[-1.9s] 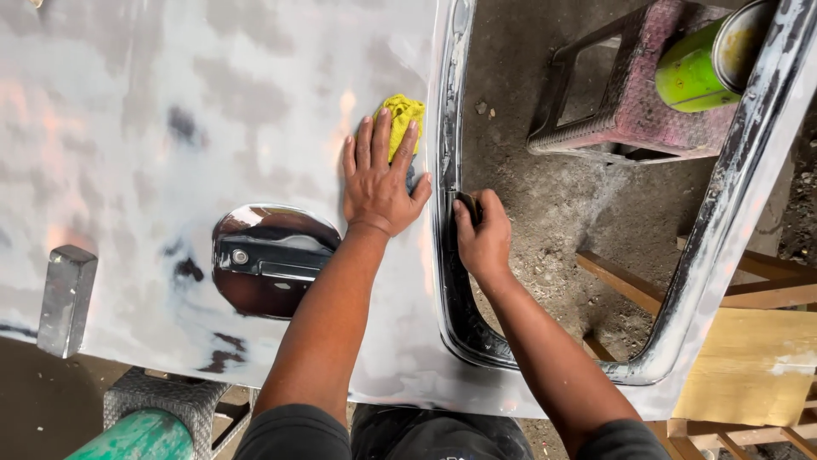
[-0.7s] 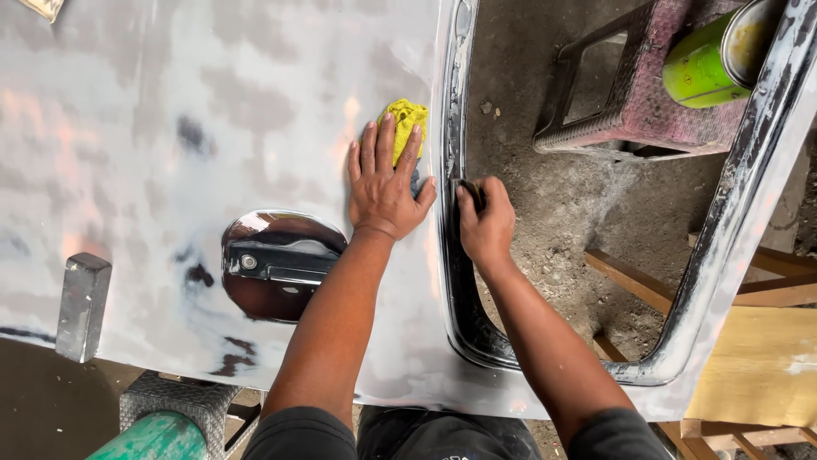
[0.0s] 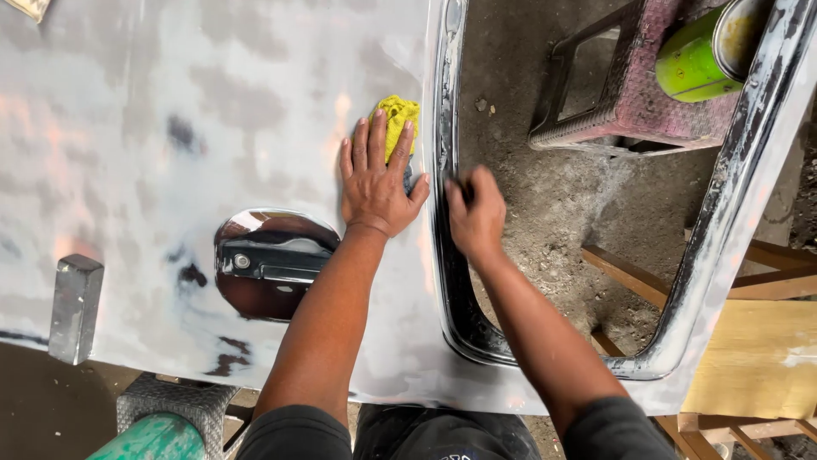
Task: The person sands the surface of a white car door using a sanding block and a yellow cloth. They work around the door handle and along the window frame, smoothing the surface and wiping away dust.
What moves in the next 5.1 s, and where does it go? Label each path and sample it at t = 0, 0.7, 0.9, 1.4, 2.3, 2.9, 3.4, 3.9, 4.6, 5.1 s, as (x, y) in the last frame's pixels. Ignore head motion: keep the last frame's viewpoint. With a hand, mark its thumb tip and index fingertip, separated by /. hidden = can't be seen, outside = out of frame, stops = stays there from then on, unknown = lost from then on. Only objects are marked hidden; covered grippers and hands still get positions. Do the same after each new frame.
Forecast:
yellow cloth: (396, 124) (396, 150) (399, 194) (411, 264) (409, 271) (407, 279) stops
small dark sanding block: (465, 190) (468, 253) (460, 204) (479, 340) (469, 337) (499, 363) (484, 352) (472, 349) (504, 362) (496, 340)
left hand: (425, 178)/(409, 120) (426, 201)/(407, 146) (430, 242)/(409, 192) (438, 305)/(421, 262) (439, 305)/(420, 267) stops
right hand: (451, 183)/(468, 187) (456, 244)/(473, 247) (450, 205)/(467, 203) (472, 333)/(484, 332) (464, 333)/(471, 334) (494, 362)/(498, 359) (481, 352)/(488, 349) (468, 347)/(472, 344) (499, 364)/(505, 359) (484, 337)/(498, 336)

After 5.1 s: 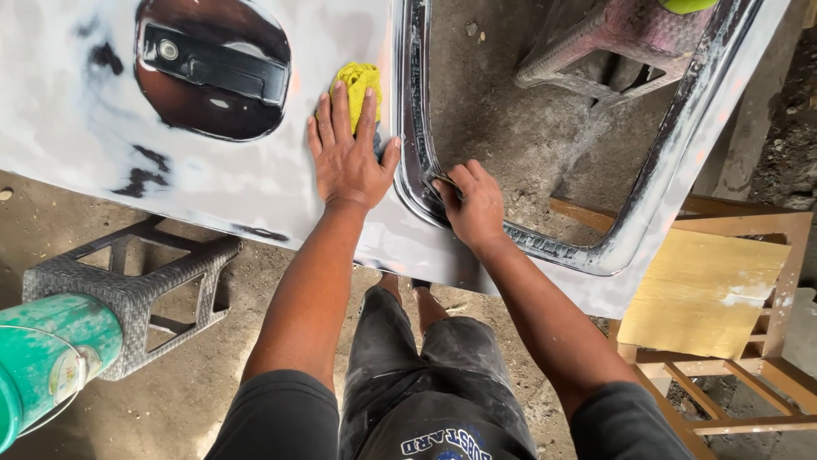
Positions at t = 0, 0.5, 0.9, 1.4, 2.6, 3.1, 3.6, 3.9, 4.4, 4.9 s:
yellow cloth: (357, 92) (359, 91) (360, 92) (359, 92) (358, 91) (380, 98) outside outside (423, 84) (447, 201)
small dark sanding block: (448, 188) (433, 171) (467, 201) (472, 208) (422, 183) (440, 199) (440, 195) (441, 197) (462, 215) (500, 235)
left hand: (396, 141)/(369, 88) (395, 140)/(370, 87) (396, 141)/(370, 88) (394, 140)/(370, 88) (394, 140)/(368, 86) (403, 145)/(390, 100) outside outside (450, 137)/(435, 82) (466, 232)/(454, 200)
right hand: (436, 183)/(450, 183) (425, 166)/(441, 168) (456, 196)/(471, 199) (463, 207)/(476, 209) (417, 180)/(426, 179) (434, 196)/(441, 193) (437, 196)/(444, 184) (436, 198)/(443, 186) (454, 213)/(465, 210) (491, 235)/(506, 234)

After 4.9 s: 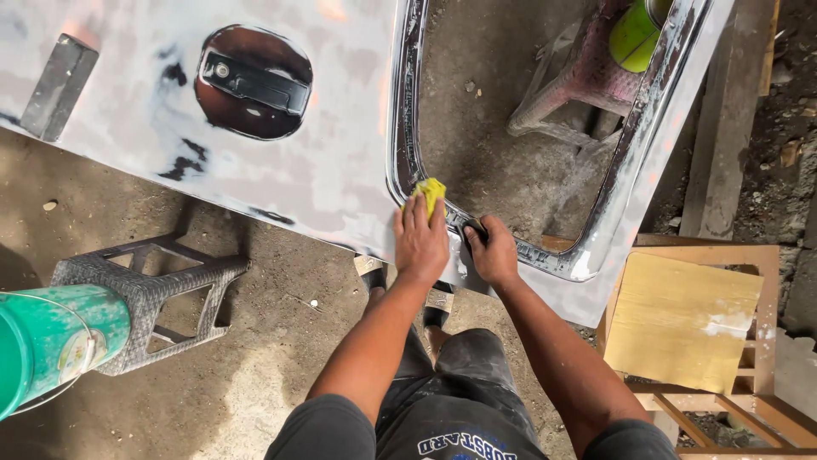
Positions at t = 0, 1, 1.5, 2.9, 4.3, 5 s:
yellow cloth: (429, 197) (307, 167) (216, 123) (122, 24) (101, 70) (106, 63)
small dark sanding block: (475, 231) (352, 173) (328, 141) (177, 25) (127, 63) (136, 63)
left hand: (445, 225)/(434, 197) (296, 197)/(306, 166) (224, 162)/(217, 125) (124, 63)/(120, 19) (105, 108)/(95, 64) (115, 98)/(104, 55)
right hand: (467, 230)/(480, 231) (344, 174)/(359, 170) (322, 140)/(335, 138) (182, 26)/(196, 13) (104, 108)/(119, 68) (123, 103)/(125, 67)

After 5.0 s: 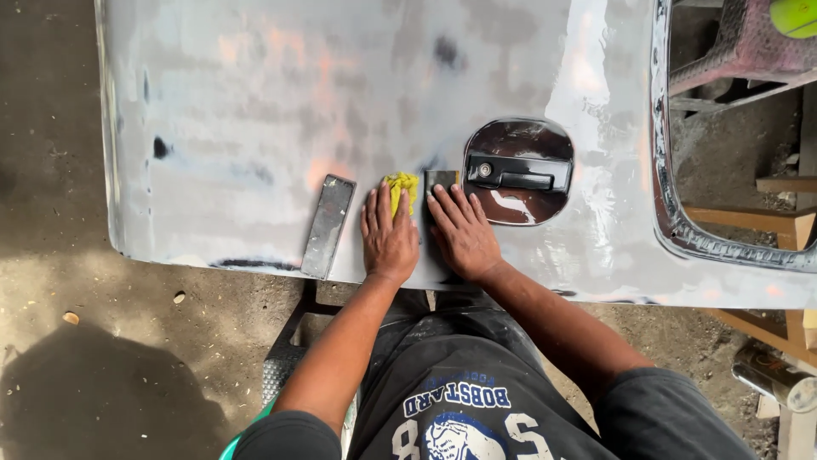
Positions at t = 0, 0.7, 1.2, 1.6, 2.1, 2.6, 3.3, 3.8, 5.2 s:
yellow cloth: (402, 193) (410, 186) (415, 116) (406, 13) outside outside outside outside outside
small dark sanding block: (442, 188) (439, 189) (439, 140) (444, 31) outside outside outside outside outside
left hand: (414, 224)/(403, 187) (418, 219)/(411, 182) (419, 155)/(417, 115) (413, 49)/(406, 6) outside outside outside outside outside
right hand: (436, 229)/(432, 195) (424, 232)/(427, 194) (409, 187)/(425, 147) (414, 81)/(433, 39) outside outside outside outside outside

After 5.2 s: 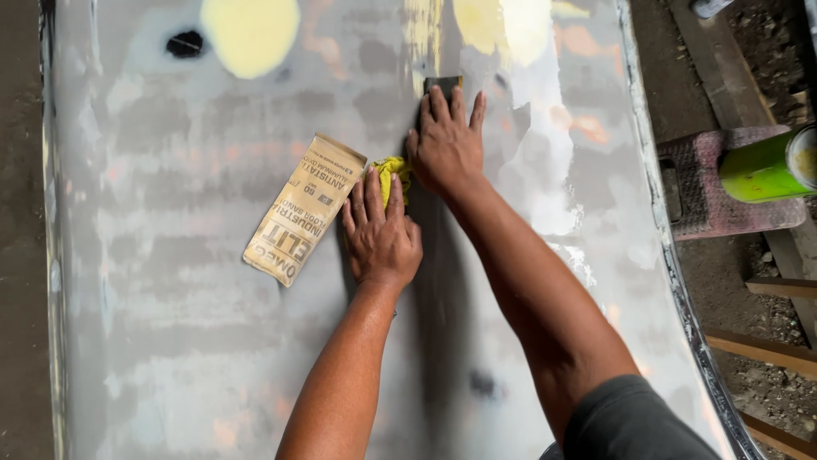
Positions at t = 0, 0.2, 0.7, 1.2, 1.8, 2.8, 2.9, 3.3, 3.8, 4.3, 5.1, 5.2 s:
small dark sanding block: (443, 92) (446, 142) (439, 136) (429, 97) (431, 97) (444, 123) (444, 92) (440, 162) (438, 174) (433, 142) (431, 139) (429, 96)
right hand: (415, 132)/(432, 97) (420, 185)/(435, 145) (420, 184)/(429, 145) (411, 135)/(418, 101) (415, 137)/(420, 99) (419, 161)/(431, 127) (417, 131)/(430, 100) (429, 203)/(431, 166) (440, 218)/(431, 188) (440, 186)/(430, 159) (428, 183)/(427, 142) (422, 136)/(424, 95)

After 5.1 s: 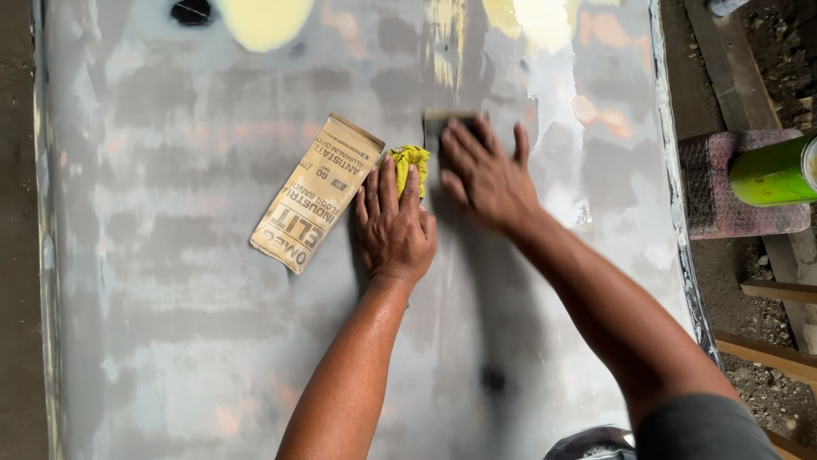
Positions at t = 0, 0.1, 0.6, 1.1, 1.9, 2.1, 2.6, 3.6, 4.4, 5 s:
yellow cloth: (408, 169) (408, 169) (409, 169) (410, 173) (474, 73) (491, 178) (471, 98) (378, 386) outside outside
small dark sanding block: (452, 129) (452, 83) (458, 186) (461, 183) (537, 177) (544, 179) (533, 183) (460, 393) (465, 433) outside
left hand: (419, 208)/(410, 164) (418, 207)/(409, 164) (419, 211)/(406, 167) (421, 210)/(408, 167) (489, 115)/(480, 63) (498, 228)/(498, 178) (481, 137)/(475, 89) (391, 428)/(382, 383) outside outside
right hand: (447, 176)/(448, 131) (442, 125)/(446, 81) (450, 232)/(453, 187) (454, 232)/(454, 189) (510, 214)/(528, 180) (514, 215)/(536, 176) (514, 214)/(530, 180) (455, 425)/(463, 377) outside/(466, 415) outside

